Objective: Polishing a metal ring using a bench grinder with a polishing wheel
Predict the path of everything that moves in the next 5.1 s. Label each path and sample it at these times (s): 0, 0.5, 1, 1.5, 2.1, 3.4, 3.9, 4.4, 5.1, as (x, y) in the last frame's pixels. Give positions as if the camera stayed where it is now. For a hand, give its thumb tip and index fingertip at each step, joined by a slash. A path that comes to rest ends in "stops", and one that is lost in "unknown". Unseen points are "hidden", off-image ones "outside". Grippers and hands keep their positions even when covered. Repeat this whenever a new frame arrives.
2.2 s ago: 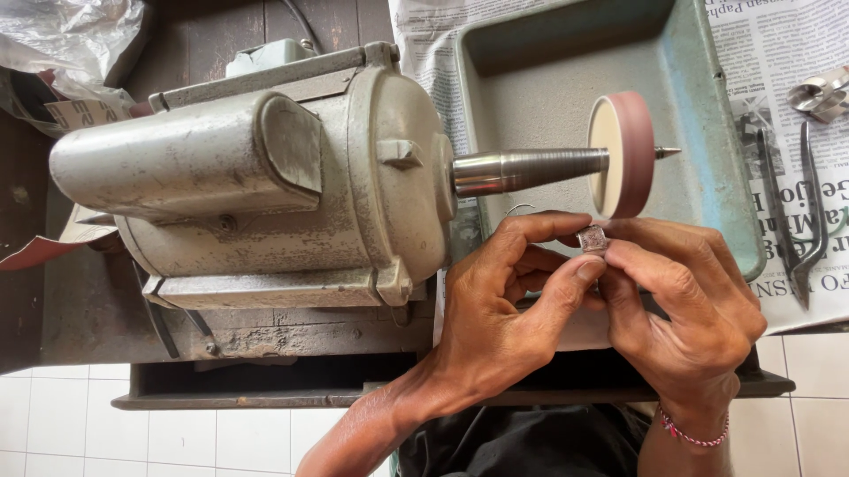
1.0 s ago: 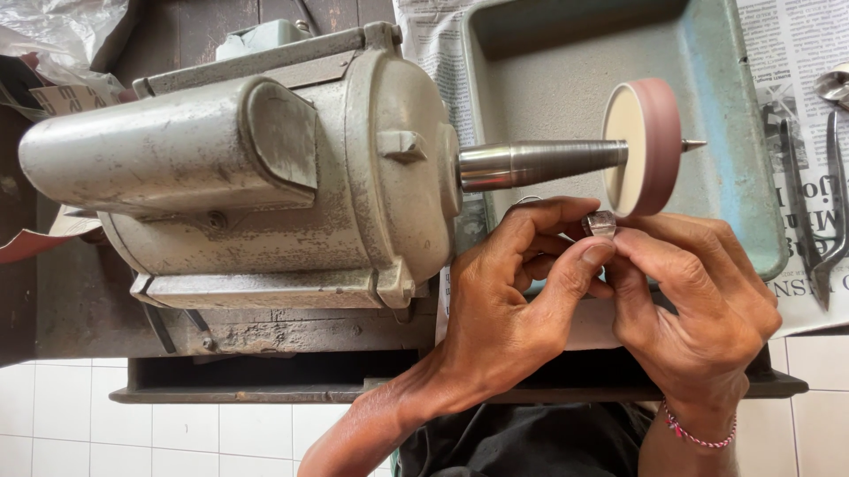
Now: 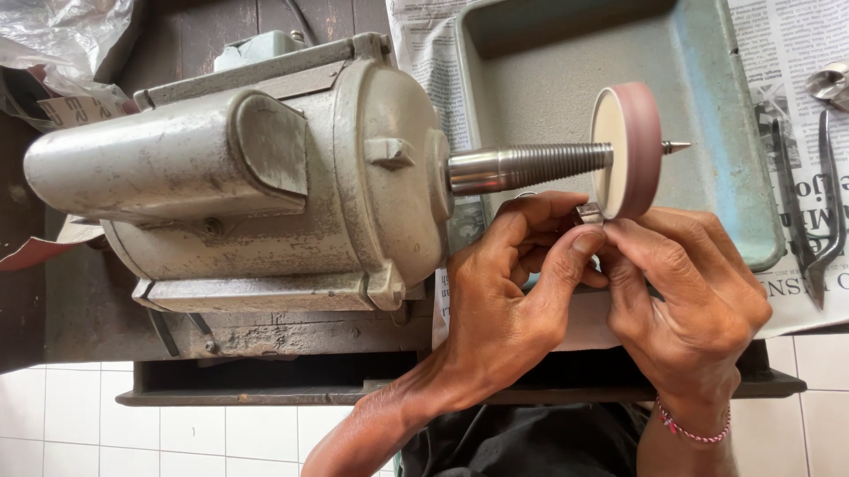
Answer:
silver square-faced ring: (589, 213) (590, 212) (591, 232) (592, 228) (594, 220) (594, 235) (599, 236) (595, 224) (593, 219)
left hand: (590, 237)/(584, 202) (590, 233)/(586, 203) (591, 257)/(582, 220) (594, 257)/(583, 215) (597, 250)/(586, 209) (597, 259)/(585, 218) (604, 262)/(586, 219) (594, 249)/(580, 207) (593, 246)/(579, 205)
right hand: (623, 227)/(608, 225) (619, 226)/(608, 227) (611, 243)/(604, 240) (612, 235)/(606, 238) (619, 227)/(610, 230) (618, 239)/(611, 239) (614, 236)/(613, 239) (618, 227)/(613, 233) (622, 224)/(612, 227)

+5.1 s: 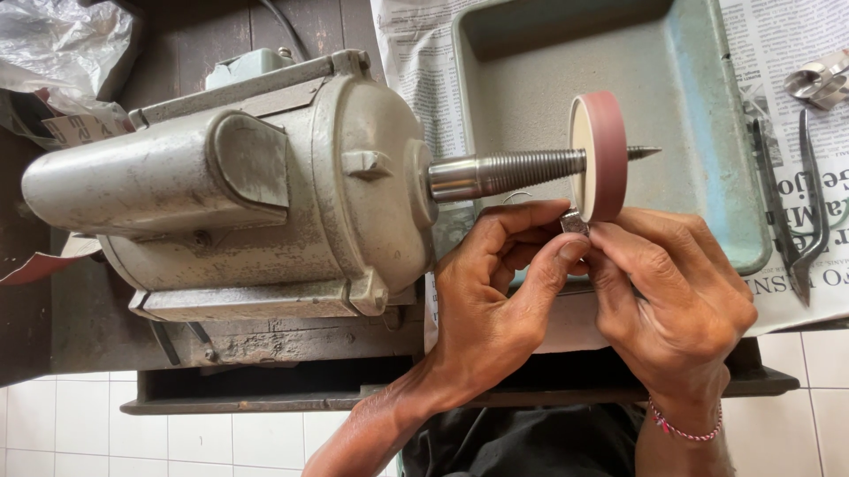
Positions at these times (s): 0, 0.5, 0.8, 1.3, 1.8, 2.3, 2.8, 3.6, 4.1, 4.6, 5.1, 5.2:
silver square-faced ring: (573, 223) (573, 218) (575, 231) (579, 240) (575, 230) (573, 224) (572, 220) (574, 237) (574, 228) (573, 221) stops
left hand: (574, 249)/(561, 209) (572, 243)/(562, 205) (576, 255)/(564, 217) (578, 267)/(563, 221) (574, 255)/(559, 216) (573, 247)/(561, 209) (573, 244)/(560, 208) (576, 262)/(562, 222) (576, 253)/(560, 215) (576, 246)/(562, 208) stops
right hand: (602, 226)/(593, 230) (606, 223)/(591, 230) (600, 234)/(592, 235) (603, 243)/(595, 243) (597, 232)/(591, 236) (611, 223)/(592, 230) (611, 222)/(592, 229) (597, 243)/(591, 241) (596, 228)/(592, 234) (607, 225)/(592, 229) stops

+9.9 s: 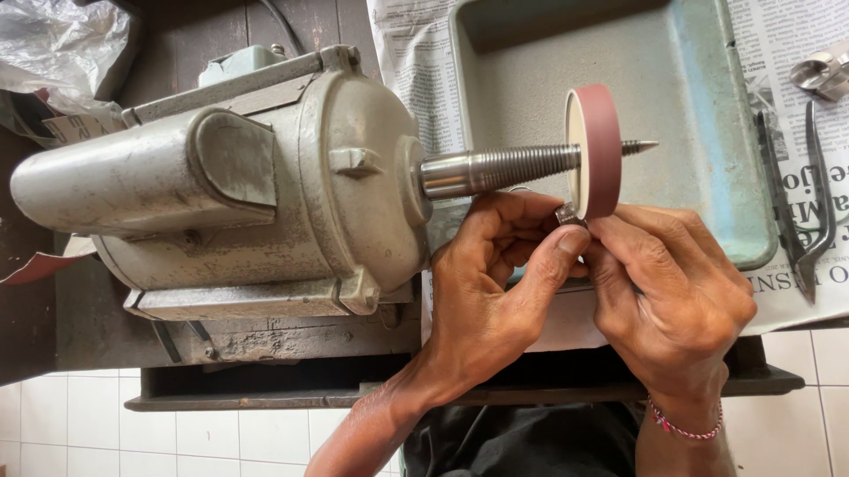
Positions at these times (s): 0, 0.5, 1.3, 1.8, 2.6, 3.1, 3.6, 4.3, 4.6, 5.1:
silver square-faced ring: (568, 215) (566, 212) (579, 238) (568, 231) (569, 219) (568, 220) (568, 216) (575, 242) (575, 236) (571, 224)
left hand: (574, 240)/(561, 211) (577, 234)/(559, 210) (579, 265)/(563, 217) (570, 255)/(561, 210) (580, 244)/(570, 214) (577, 241)/(572, 222) (577, 237)/(572, 226) (581, 269)/(567, 226) (582, 265)/(562, 222) (580, 249)/(566, 212)
right hand: (604, 219)/(590, 220) (599, 220)/(590, 221) (599, 237)/(594, 240) (611, 232)/(587, 237) (623, 227)/(590, 223) (622, 230)/(591, 226) (611, 226)/(593, 225) (603, 242)/(590, 235) (600, 241)/(590, 234) (600, 227)/(588, 227)

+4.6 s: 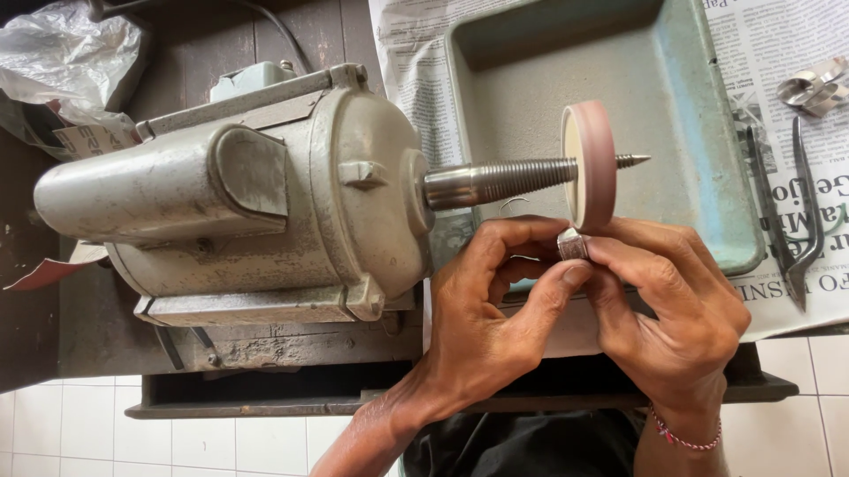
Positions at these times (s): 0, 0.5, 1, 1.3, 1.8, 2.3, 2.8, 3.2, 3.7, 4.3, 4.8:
silver square-faced ring: (572, 245) (568, 234) (569, 231) (569, 232) (564, 233) (567, 230) (565, 229) (564, 225) (575, 248) (572, 254) (574, 257)
left hand: (579, 273)/(559, 232) (576, 259)/(564, 223) (577, 253)/(568, 232) (574, 253)/(568, 235) (567, 254)/(561, 221) (569, 252)/(563, 220) (569, 247)/(566, 227) (566, 242)/(563, 229) (575, 277)/(562, 233) stops

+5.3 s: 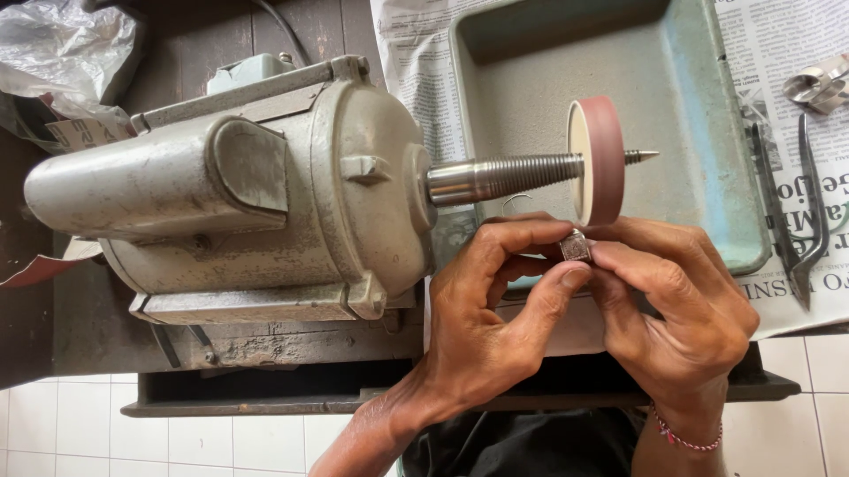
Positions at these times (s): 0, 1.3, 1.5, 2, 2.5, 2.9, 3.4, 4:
silver square-faced ring: (576, 246) (573, 230) (573, 228) (571, 226) (581, 245) (573, 254) (578, 251) (585, 253)
left hand: (577, 272)/(562, 228) (575, 256)/(562, 221) (575, 252)/(561, 221) (575, 252)/(561, 221) (589, 275)/(568, 231) (584, 281)/(571, 234) (578, 278)/(581, 226) (569, 275)/(571, 237)
right hand: (599, 253)/(595, 247) (609, 234)/(588, 232) (609, 234)/(592, 232) (612, 233)/(593, 232) (602, 253)/(596, 246) (596, 258)/(595, 261) (617, 257)/(614, 244) (611, 255)/(605, 240)

